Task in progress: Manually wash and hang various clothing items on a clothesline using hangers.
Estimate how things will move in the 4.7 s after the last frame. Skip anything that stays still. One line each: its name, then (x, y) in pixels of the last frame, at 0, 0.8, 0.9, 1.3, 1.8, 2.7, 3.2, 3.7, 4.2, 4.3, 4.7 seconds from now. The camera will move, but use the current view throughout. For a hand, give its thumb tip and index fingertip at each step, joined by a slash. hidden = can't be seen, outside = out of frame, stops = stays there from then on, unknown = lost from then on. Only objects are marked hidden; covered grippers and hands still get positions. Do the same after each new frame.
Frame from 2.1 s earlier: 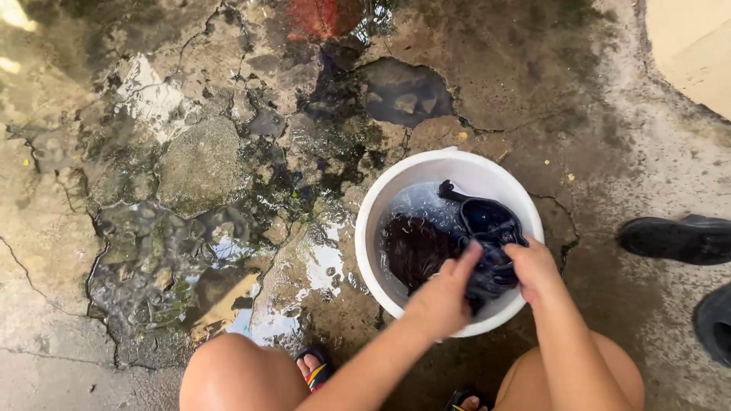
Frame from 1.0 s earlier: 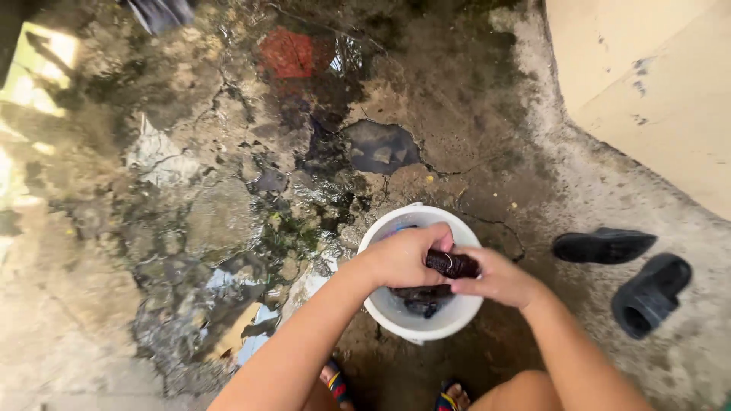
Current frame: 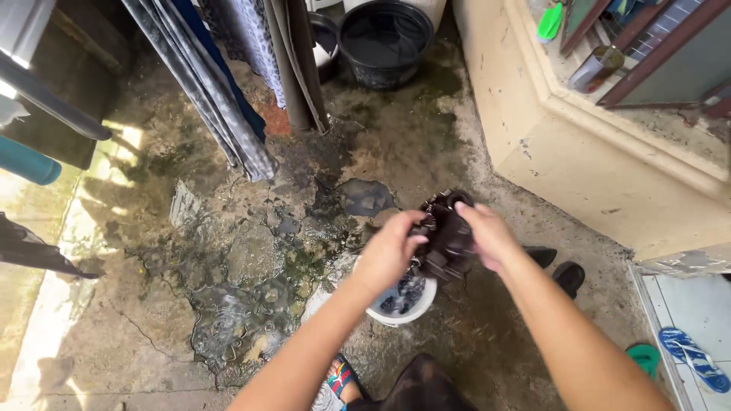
dark brown drawstring shorts: (445, 237) (428, 249) (381, 278) (414, 254) (401, 251) (453, 242) (397, 237) (343, 233) (291, 229) (252, 256) (239, 222)
left hand: (424, 243)/(418, 221) (426, 262)/(451, 213) (415, 260)/(431, 240) (413, 248)/(411, 232) (370, 217)/(369, 208) (447, 224)/(450, 230) (432, 270)/(435, 265) (419, 258)/(418, 256) (289, 213)/(283, 183) (244, 215)/(242, 187) (192, 280)/(203, 259)
right hand: (458, 208)/(458, 218) (439, 239)/(416, 245) (450, 236)/(421, 253) (426, 239)/(400, 238) (450, 230)/(402, 236) (380, 283)/(391, 287) (349, 292)/(340, 274) (354, 307)/(357, 302) (316, 214)/(312, 193) (295, 219)/(286, 195) (293, 135)/(290, 123)

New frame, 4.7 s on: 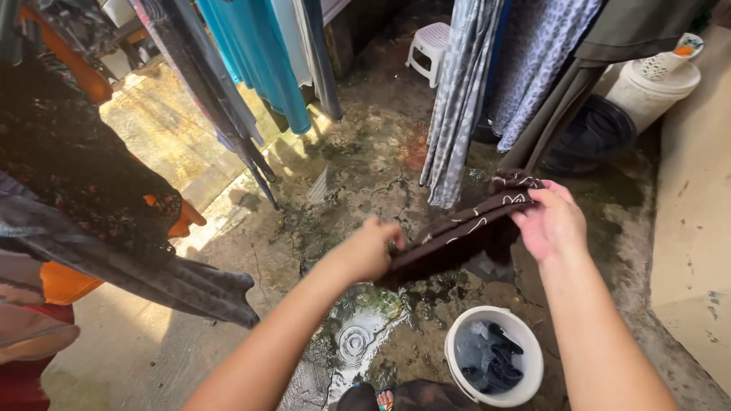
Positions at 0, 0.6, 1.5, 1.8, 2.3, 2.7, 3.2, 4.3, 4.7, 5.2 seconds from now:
dark brown drawstring shorts: (463, 237) (407, 253) (363, 252) (373, 270) (379, 282) (344, 237) (363, 231) (335, 219) (258, 155) (287, 169)
left hand: (384, 259)/(399, 247) (330, 196)/(338, 158) (252, 270)/(253, 266) (340, 220)/(348, 203) (357, 262)/(330, 246) (207, 270)/(201, 263) (192, 196)/(188, 186) (256, 227)/(244, 191) (231, 201)/(204, 159) (214, 206)/(182, 164)
right hand: (531, 191)/(532, 181) (480, 231)/(484, 229) (431, 205)/(429, 201) (376, 238)/(372, 206) (348, 217)/(363, 213) (457, 159)/(448, 159) (467, 163)/(442, 162) (321, 95)/(316, 92) outside outside

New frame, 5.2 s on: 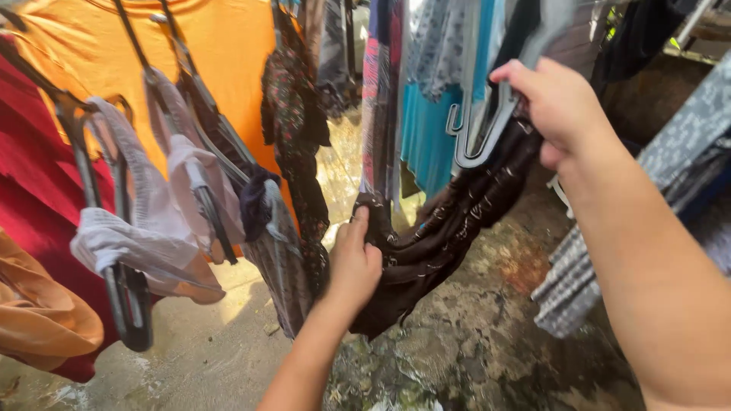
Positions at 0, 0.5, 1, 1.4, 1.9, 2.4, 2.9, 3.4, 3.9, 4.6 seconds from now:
dark brown drawstring shorts: (440, 245) (481, 346) (483, 329) (525, 355) (549, 358) (524, 337) (536, 303) (607, 301) (610, 259) (594, 233)
black plastic hanger: (508, 91) (635, 188) (519, 284) (540, 276) (570, 282) (550, 280) (545, 228) (618, 172) (633, 119) (635, 82)
left hand: (367, 245)/(362, 206) (384, 248)/(385, 210) (395, 256)/(409, 222) (456, 259)/(458, 236) (500, 279)/(497, 250) (475, 286)/(468, 265) (472, 244)/(465, 228) (510, 176)/(513, 154) (523, 140)/(517, 120) (518, 105)/(497, 93)
right hand: (511, 70)/(498, 83) (600, 274)/(583, 268) (585, 320)/(580, 308) (587, 315)/(592, 312) (617, 310)/(612, 305) (668, 273)/(671, 255) (654, 278)/(647, 237) outside outside outside

